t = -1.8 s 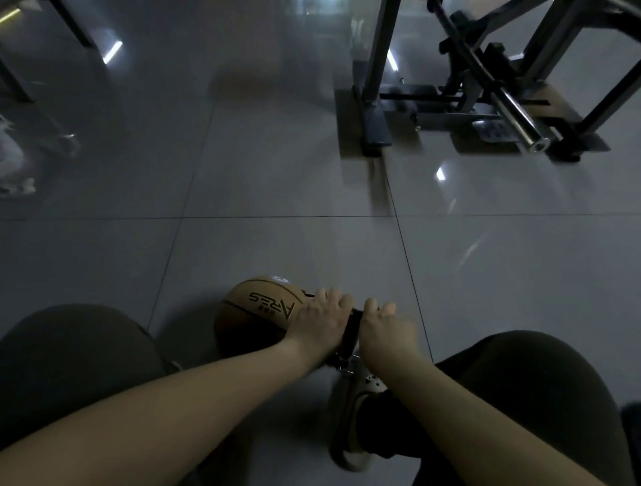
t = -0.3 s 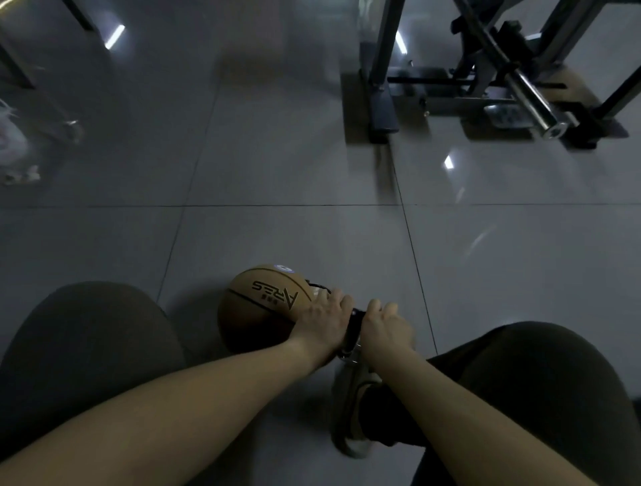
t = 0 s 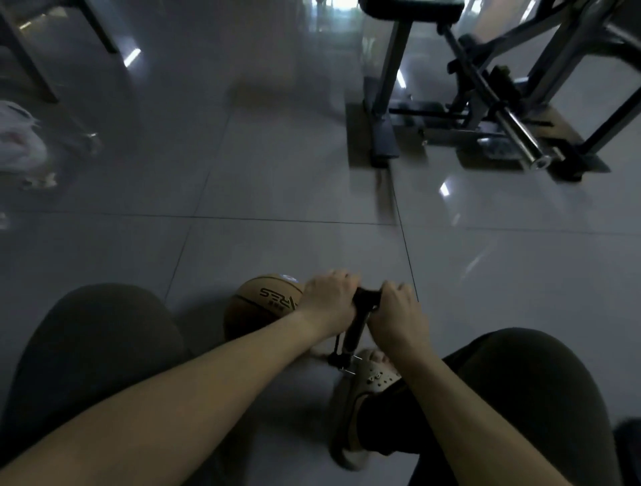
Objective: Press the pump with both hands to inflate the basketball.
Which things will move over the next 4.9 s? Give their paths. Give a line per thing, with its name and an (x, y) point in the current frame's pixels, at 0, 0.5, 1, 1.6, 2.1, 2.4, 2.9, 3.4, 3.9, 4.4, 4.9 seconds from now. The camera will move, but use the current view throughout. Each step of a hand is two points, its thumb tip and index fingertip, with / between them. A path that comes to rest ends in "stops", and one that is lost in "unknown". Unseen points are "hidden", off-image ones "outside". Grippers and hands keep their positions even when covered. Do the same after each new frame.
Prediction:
black hand air pump: (359, 321) (359, 320) (357, 337) (356, 314) (358, 330) (355, 339) (353, 314) (359, 337) (358, 315) (358, 325) (357, 339)
left hand: (354, 296)/(352, 290) (356, 292)/(354, 288) (349, 309)/(348, 306) (354, 276)/(348, 274) (347, 310)/(345, 316) (346, 315)/(347, 310) (342, 276)/(342, 274) (349, 332)/(346, 325) (354, 282)/(353, 273) (343, 305)/(346, 304) (349, 319)/(350, 312)
right hand: (377, 306)/(381, 300) (388, 301)/(389, 292) (376, 349)/(376, 323) (379, 277)/(386, 276) (377, 322)/(382, 312) (371, 336)/(376, 322) (367, 284)/(377, 281) (371, 339)/(376, 325) (379, 294)/(383, 290) (383, 312)/(385, 306) (374, 342)/(375, 326)

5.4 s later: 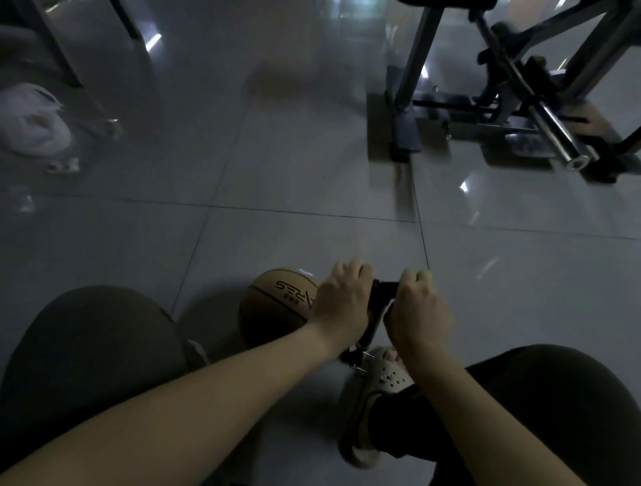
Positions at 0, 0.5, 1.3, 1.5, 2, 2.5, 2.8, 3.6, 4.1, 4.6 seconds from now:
black hand air pump: (375, 315) (372, 341) (370, 323) (373, 332) (378, 319) (374, 320) (370, 338) (375, 335) (370, 340) (388, 314)
left hand: (365, 293)/(364, 284) (361, 322)/(363, 317) (355, 305)/(357, 301) (362, 313)/(361, 315) (378, 284)/(371, 280) (359, 305)/(363, 298) (355, 329)/(359, 318) (360, 317)/(360, 309) (358, 326)/(359, 325) (385, 275)/(381, 267)
right hand: (399, 296)/(401, 292) (391, 347)/(395, 329) (395, 316)/(394, 309) (389, 338)/(395, 324) (404, 303)/(409, 297) (397, 309)/(398, 304) (386, 334)/(392, 325) (410, 325)/(405, 323) (386, 347)/(392, 335) (422, 291)/(427, 286)

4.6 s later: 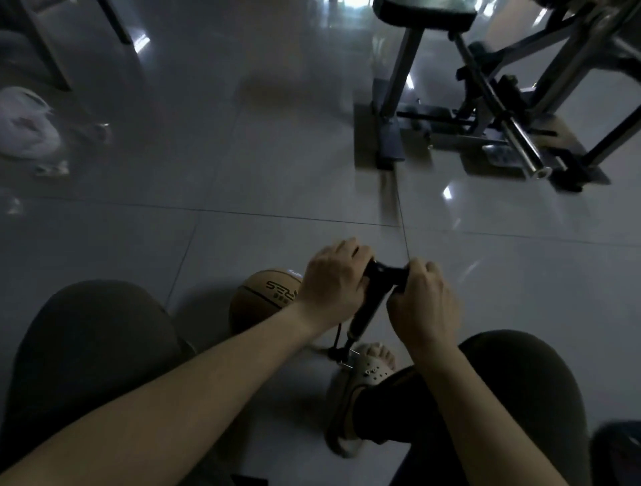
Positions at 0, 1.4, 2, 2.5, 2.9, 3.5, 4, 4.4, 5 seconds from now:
black hand air pump: (369, 306) (364, 306) (353, 334) (362, 304) (358, 328) (358, 327) (358, 332) (356, 335) (359, 296)
left hand: (366, 270)/(363, 264) (347, 280)/(350, 279) (335, 325)/(339, 324) (347, 272)/(355, 266) (348, 306)/(348, 305) (348, 305)/(352, 298) (348, 322)/(348, 308) (340, 325)/(343, 321) (346, 262)/(349, 259)
right hand: (399, 285)/(403, 281) (389, 288)/(393, 284) (369, 339)/(375, 325) (388, 288)/(390, 280) (370, 328)/(376, 318) (379, 330)/(380, 315) (373, 335)/(377, 322) (367, 339)/(373, 325) (383, 271)/(385, 266)

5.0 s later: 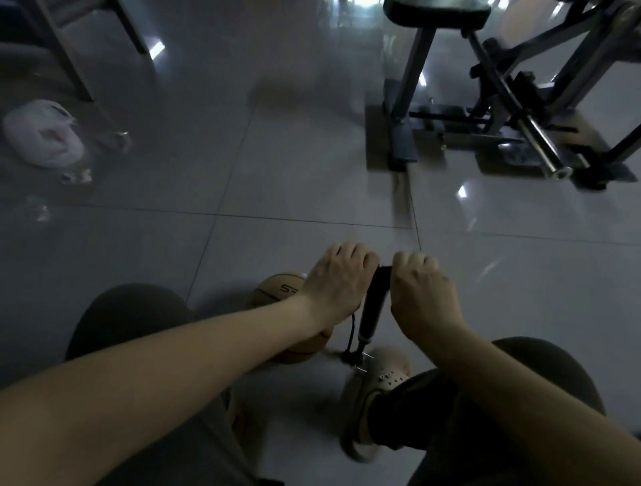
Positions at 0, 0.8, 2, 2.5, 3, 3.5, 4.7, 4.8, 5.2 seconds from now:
black hand air pump: (374, 304) (370, 335) (366, 337) (369, 315) (365, 337) (377, 295) (375, 306) (378, 294) (372, 334)
left hand: (361, 269)/(363, 267) (364, 313)/(363, 309) (363, 317)/(365, 310) (368, 284)/(369, 281) (362, 328)/(362, 313) (378, 256)/(374, 254) (375, 276)/(375, 267) (379, 253)/(376, 247) (371, 318)/(369, 311)
right hand: (398, 278)/(400, 274) (378, 330)/(381, 314) (376, 333)/(381, 320) (380, 292)/(386, 286) (377, 333)/(383, 320) (385, 267)/(395, 259) (384, 281)/(389, 270) (388, 259)/(396, 251) (381, 315)/(384, 310)

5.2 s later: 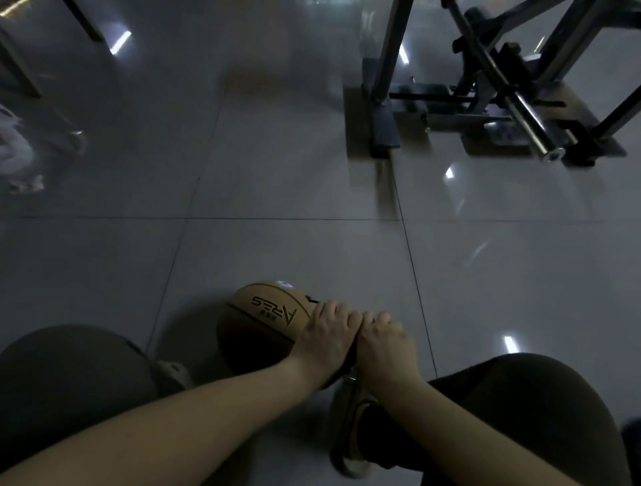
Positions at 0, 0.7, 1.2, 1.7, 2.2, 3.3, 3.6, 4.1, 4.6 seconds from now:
black hand air pump: (353, 354) (355, 324) (353, 356) (351, 358) (353, 344) (357, 327) (354, 352) (351, 359) (354, 319)
left hand: (351, 334)/(348, 326) (346, 288)/(347, 285) (356, 342)/(350, 329) (352, 354)/(346, 336) (355, 316)/(354, 298) (341, 296)/(345, 289) (356, 333)/(352, 326) (348, 348)/(345, 334) (348, 279)/(346, 273)
right hand: (362, 332)/(365, 325) (367, 301)/(372, 286) (364, 345)/(367, 335) (360, 357)/(363, 340) (368, 315)/(373, 302) (367, 309)/(368, 298) (369, 341)/(370, 321) (360, 350)/(366, 333) (377, 291)/(375, 279)

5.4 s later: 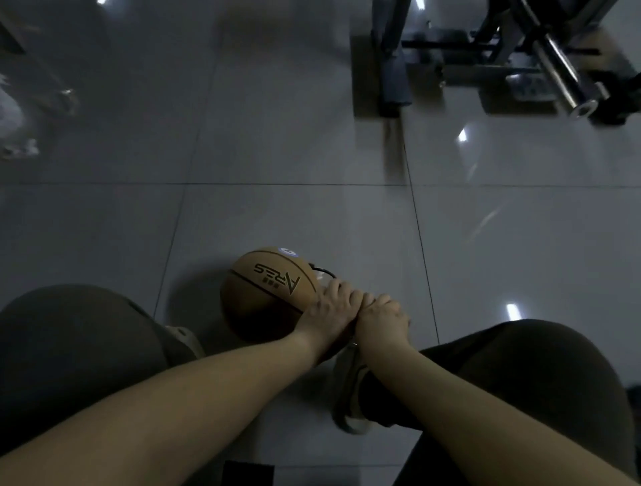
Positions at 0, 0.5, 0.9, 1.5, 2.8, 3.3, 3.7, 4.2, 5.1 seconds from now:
black hand air pump: (351, 331) (359, 285) (358, 314) (354, 318) (355, 318) (354, 311) (350, 327) (354, 297) (352, 325)
left hand: (347, 311)/(349, 305) (355, 237)/(357, 229) (352, 295)/(350, 288) (350, 298)/(354, 279) (353, 296)/(355, 282) (351, 280)/(352, 277) (356, 322)/(356, 300) (349, 249)/(355, 238) (353, 324)/(350, 300)
right hand: (365, 319)/(370, 305) (387, 251)/(382, 237) (383, 304)/(374, 290) (371, 305)/(367, 290) (368, 315)/(370, 295) (374, 288)/(373, 280) (365, 317)/(366, 307) (369, 264)/(376, 262) (361, 323)/(364, 306)

